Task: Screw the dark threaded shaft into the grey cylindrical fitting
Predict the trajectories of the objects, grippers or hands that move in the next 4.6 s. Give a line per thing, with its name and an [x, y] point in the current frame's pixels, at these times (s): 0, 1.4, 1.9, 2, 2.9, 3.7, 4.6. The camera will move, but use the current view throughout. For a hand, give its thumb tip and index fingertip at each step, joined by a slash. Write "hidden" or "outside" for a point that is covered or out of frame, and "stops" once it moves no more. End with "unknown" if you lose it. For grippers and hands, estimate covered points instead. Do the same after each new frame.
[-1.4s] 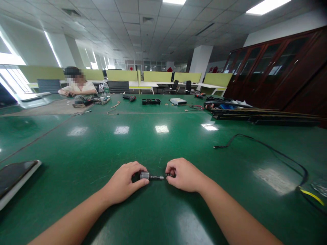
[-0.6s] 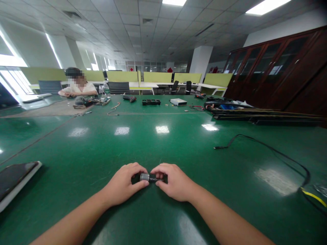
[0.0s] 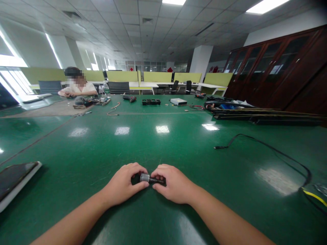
dark threaded shaft: [157, 180] [157, 181] [165, 182] [171, 179] [166, 181] [156, 180] [157, 180]
right hand: [155, 187]/[152, 182] [156, 186]/[157, 184] [163, 186]/[163, 185] [168, 183]/[167, 182] [163, 186]/[162, 184] [155, 185]/[152, 181] [155, 186]/[154, 184]

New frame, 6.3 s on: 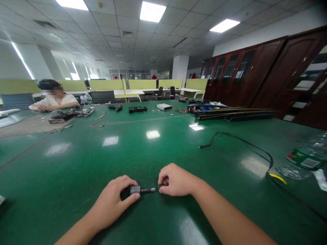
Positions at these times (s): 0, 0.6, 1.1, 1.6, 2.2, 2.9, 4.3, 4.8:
dark threaded shaft: [163, 185] [149, 190] [148, 191] [149, 191] [150, 191] [164, 184] [148, 191] [148, 191]
right hand: [162, 191]/[159, 189] [153, 197]/[144, 187] [150, 199]/[143, 193] [144, 198]/[142, 193] [149, 198]/[148, 194] [161, 190]/[160, 188] [151, 201]/[143, 193] [150, 200]/[143, 192]

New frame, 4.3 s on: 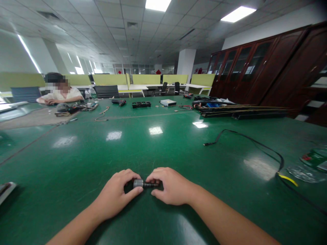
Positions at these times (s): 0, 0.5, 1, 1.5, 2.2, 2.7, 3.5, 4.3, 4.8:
dark threaded shaft: [151, 184] [151, 185] [150, 184] [150, 184] [151, 184] [166, 178] [161, 183] [152, 184] [150, 184]
right hand: [154, 195]/[146, 186] [153, 194]/[146, 186] [146, 190]/[144, 186] [147, 190]/[145, 186] [150, 190]/[149, 186] [164, 183]/[162, 181] [158, 189]/[157, 186] [158, 190]/[150, 183] [152, 189]/[146, 183]

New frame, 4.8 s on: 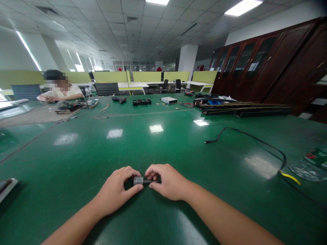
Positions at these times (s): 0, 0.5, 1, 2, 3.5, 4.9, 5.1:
dark threaded shaft: [150, 181] [149, 182] [151, 182] [160, 181] [150, 182] stops
right hand: [152, 186]/[146, 180] [148, 187]/[145, 185] [148, 190]/[145, 183] [157, 186]/[156, 183] [151, 187]/[146, 184] [150, 189]/[149, 186] [150, 190]/[149, 186]

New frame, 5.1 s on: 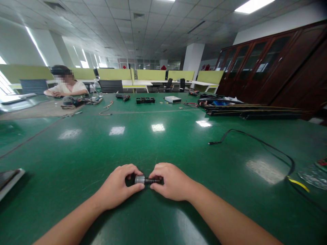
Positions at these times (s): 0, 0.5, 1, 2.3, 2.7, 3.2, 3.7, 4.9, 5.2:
dark threaded shaft: [153, 181] [153, 181] [153, 181] [153, 181] [162, 179] [166, 176] [153, 181] stops
right hand: [151, 187]/[150, 183] [153, 186]/[150, 183] [153, 186]/[150, 183] [154, 187]/[150, 183] [159, 184]/[158, 181] [163, 182]/[161, 179] [156, 185]/[149, 179] [149, 185]/[147, 181] [151, 186]/[149, 182]

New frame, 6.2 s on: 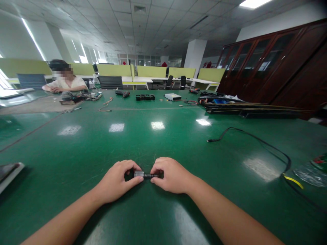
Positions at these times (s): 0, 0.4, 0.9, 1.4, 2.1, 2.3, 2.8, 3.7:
dark threaded shaft: [156, 176] [161, 175] [165, 174] [151, 176] stops
right hand: [153, 181]/[153, 178] [158, 181]/[157, 178] [162, 180]/[161, 178] [156, 181]/[150, 176] [151, 181]/[147, 178] [150, 182]/[145, 177] [147, 181]/[146, 178] [152, 182]/[152, 179]

